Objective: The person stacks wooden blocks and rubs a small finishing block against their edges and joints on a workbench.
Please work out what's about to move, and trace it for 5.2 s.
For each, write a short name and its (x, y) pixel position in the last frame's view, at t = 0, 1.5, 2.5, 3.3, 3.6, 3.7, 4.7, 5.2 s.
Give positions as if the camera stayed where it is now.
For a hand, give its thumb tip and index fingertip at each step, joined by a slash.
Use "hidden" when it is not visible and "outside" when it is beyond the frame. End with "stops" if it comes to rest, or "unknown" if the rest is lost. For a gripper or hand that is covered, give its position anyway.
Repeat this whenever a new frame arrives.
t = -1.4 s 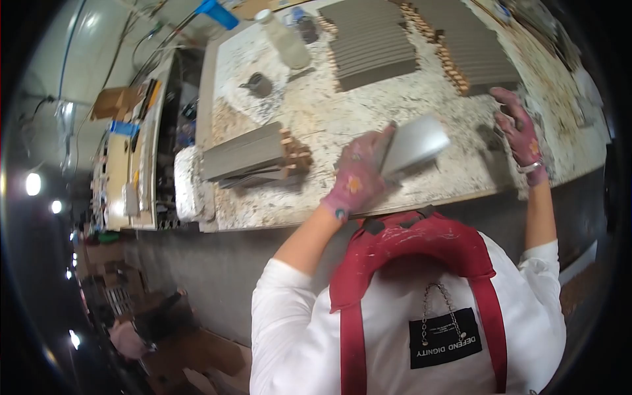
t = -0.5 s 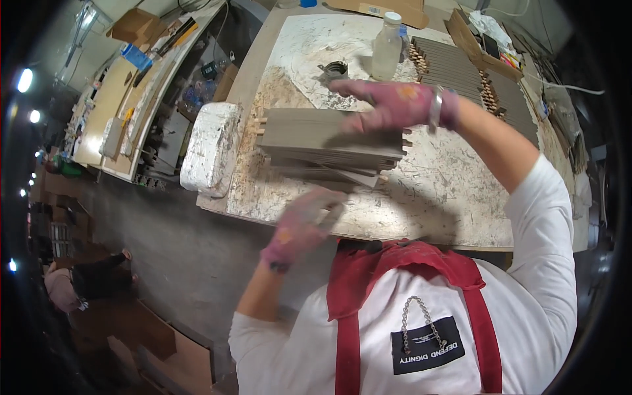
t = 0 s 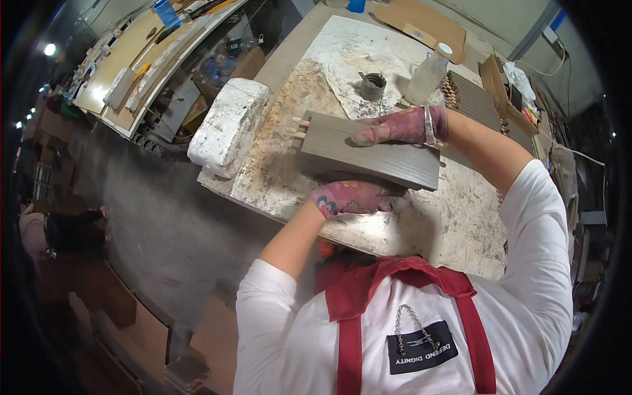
gray wooden slat with dowels: (369, 150) (372, 143) (357, 145) (361, 143) (353, 142) (353, 142) (364, 141) (344, 146)
stack of gray wooden slats: (365, 162) (367, 155) (351, 156) (354, 154) (347, 152) (347, 152) (355, 151) (337, 156)
left hand: (387, 215)/(403, 191) (287, 161)/(278, 90) (299, 162)/(291, 130) (295, 156)/(293, 129) (296, 160)/(291, 133) (294, 160)/(286, 132) (273, 110)/(293, 96) (276, 144)/(264, 130)
right hand: (357, 136)/(344, 142) (439, 204)/(458, 127) (396, 202)/(403, 166) (406, 198)/(421, 152) (398, 192)/(414, 149) (396, 189)/(410, 148) (417, 148)/(410, 126) (412, 159)/(399, 148)

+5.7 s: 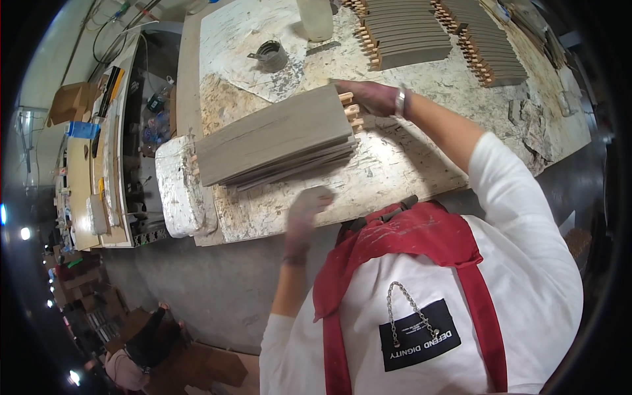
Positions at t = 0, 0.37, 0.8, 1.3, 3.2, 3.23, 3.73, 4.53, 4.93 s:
gray wooden slat with dowels: (275, 134) (274, 135) (274, 150) (280, 133) stops
small gray sanding block: hidden hidden hidden hidden (406, 125) (412, 125) (513, 113) (528, 139) (517, 121)
gray wooden slat with dowels: (510, 81) (510, 81) (510, 81) (510, 81) (510, 81) (510, 81) (510, 81) (508, 83) (480, 106)
left hand: (318, 198)/(326, 191) (329, 180)/(339, 173) (295, 189)/(300, 183) (269, 207)/(296, 201) (239, 254)/(204, 212) (274, 245)/(245, 205) (469, 103)/(466, 96) (485, 91)/(481, 81) (456, 125)/(452, 95)
right hand: (333, 94)/(323, 101) (305, 115)/(294, 123) (274, 130)/(253, 142) (263, 82)/(258, 113) (396, 139)/(390, 101) (403, 139)/(397, 104) (524, 130)/(523, 117) (535, 142)/(525, 129) (519, 119)/(516, 114)

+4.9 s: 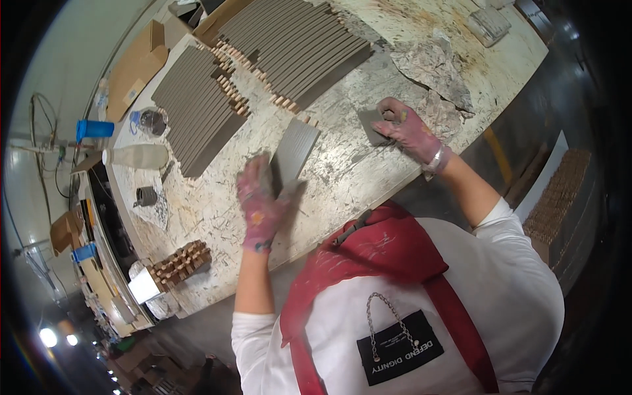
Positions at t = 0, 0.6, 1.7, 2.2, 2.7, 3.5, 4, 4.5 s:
small gray sanding block: (374, 126) (352, 139) (358, 156) (271, 175) (242, 177) (352, 159) (353, 144) (311, 155)
gray wooden slat with dowels: (291, 158) (296, 191) (287, 196) (275, 201) (274, 202) (272, 200) (266, 189) (290, 202)
left hand: (285, 186)/(265, 160) (301, 211)/(288, 185) (294, 210)/(287, 187) (324, 210)/(315, 186) (318, 209)/(313, 194) (259, 199)/(257, 183) (264, 207)/(268, 191) (302, 214)/(295, 189)
right hand: (372, 126)/(375, 114) (360, 122)/(342, 125) (358, 155)/(355, 145) (275, 185)/(265, 166) (248, 180)/(243, 173) (356, 167)/(348, 153) (354, 145)/(352, 131) (312, 165)/(317, 145)

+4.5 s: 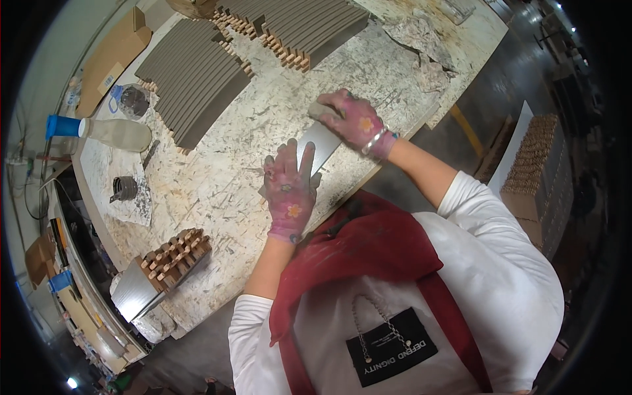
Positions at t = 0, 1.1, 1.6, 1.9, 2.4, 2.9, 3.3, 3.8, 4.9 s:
small gray sanding block: (322, 112) (255, 189) (370, 87) (381, 113) (331, 97) (326, 93) (316, 113) (335, 107) (291, 105)
gray wooden slat with dowels: (309, 156) (298, 166) (302, 163) (290, 189) (270, 207) (228, 276) (211, 279) (193, 282) (193, 282)
gray wooden slat with dowels: (340, 42) (340, 42) (340, 42) (340, 42) (340, 42) (340, 42) (340, 42) (340, 42) (277, 153)
left hand: (314, 177)/(309, 146) (344, 194)/(337, 171) (295, 180)/(286, 158) (301, 203)/(295, 177) (286, 210)/(278, 182) (246, 277)/(223, 256) (218, 282)/(203, 268) (248, 173)/(222, 151) (297, 157)/(271, 130)
right hand: (325, 119)/(326, 103) (254, 190)/(254, 178) (375, 80)/(370, 75) (392, 100)/(378, 99) (340, 88)/(328, 84) (332, 83)/(320, 83) (318, 103)/(308, 101) (339, 95)/(328, 97) (290, 111)/(294, 97)

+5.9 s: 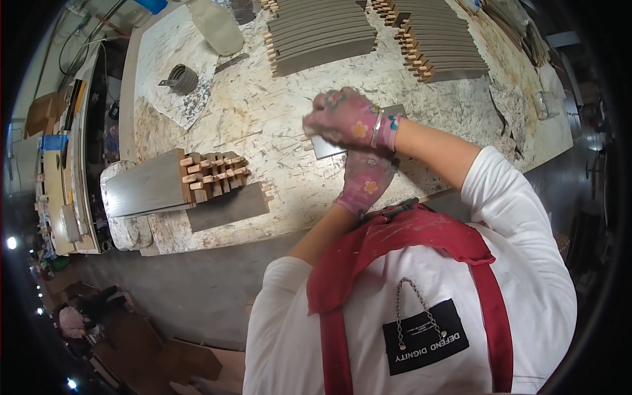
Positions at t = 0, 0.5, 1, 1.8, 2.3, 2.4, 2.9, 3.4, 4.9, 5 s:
small gray sanding block: (314, 126) (365, 110) (431, 108) (416, 138) (349, 142) (402, 119) (311, 163) (354, 93) (367, 121) (383, 121)
gray wooden slat with dowels: (357, 132) (351, 133) (352, 116) (362, 115) (354, 119) (354, 119) (364, 140) (352, 138) (221, 219) (235, 207)
left hand: (394, 158)/(391, 139) (391, 158)/(389, 132) (337, 110)/(328, 98) (351, 129)/(349, 101) (337, 111)/(349, 94) (340, 112)/(350, 93) (391, 143)/(384, 116) (381, 135)/(376, 137) (280, 209)/(274, 188) (320, 161)/(313, 133)
right hand: (318, 128)/(317, 124) (356, 111)/(362, 105) (433, 104)/(427, 94) (414, 138)/(414, 126) (356, 152)/(346, 146) (401, 130)/(397, 124) (320, 167)/(316, 161) (355, 93)/(348, 76) (373, 117)/(364, 108) (394, 114)/(381, 111)

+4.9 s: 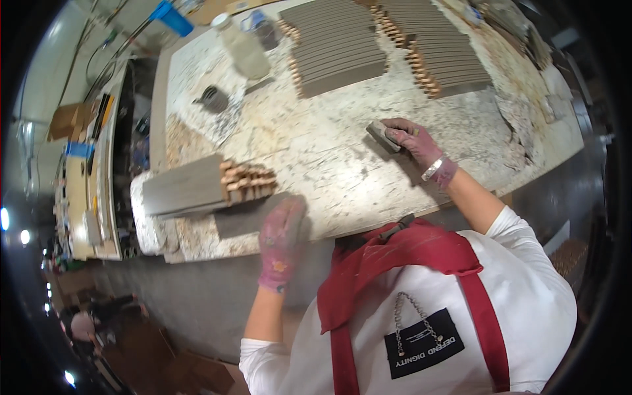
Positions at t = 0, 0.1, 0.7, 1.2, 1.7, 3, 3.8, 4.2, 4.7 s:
small gray sanding block: (383, 137) (398, 137) (430, 132) (401, 117) (364, 148) (426, 102) (333, 163) (433, 113) (331, 173)
gray wooden slat with dowels: (254, 216) (268, 206) stops
gray wooden slat with dowels: (344, 81) (344, 81) (353, 94) (373, 143) (364, 154) (361, 121) (360, 128) (362, 126) (374, 144)
left hand: (305, 217)/(300, 197) (342, 173)/(335, 148) (359, 114)/(352, 82) (377, 160)/(371, 125) (401, 178)/(395, 154) (361, 127)/(351, 102) (342, 123)/(352, 107) (358, 123)/(358, 106) (397, 170)/(394, 152)
right hand: (389, 133)/(380, 126) (407, 130)/(396, 129) (436, 130)/(427, 124) (402, 123)/(404, 112) (370, 157)/(362, 146) (424, 102)/(422, 94) (337, 176)/(334, 167) (428, 117)/(425, 107) (341, 175)/(328, 173)

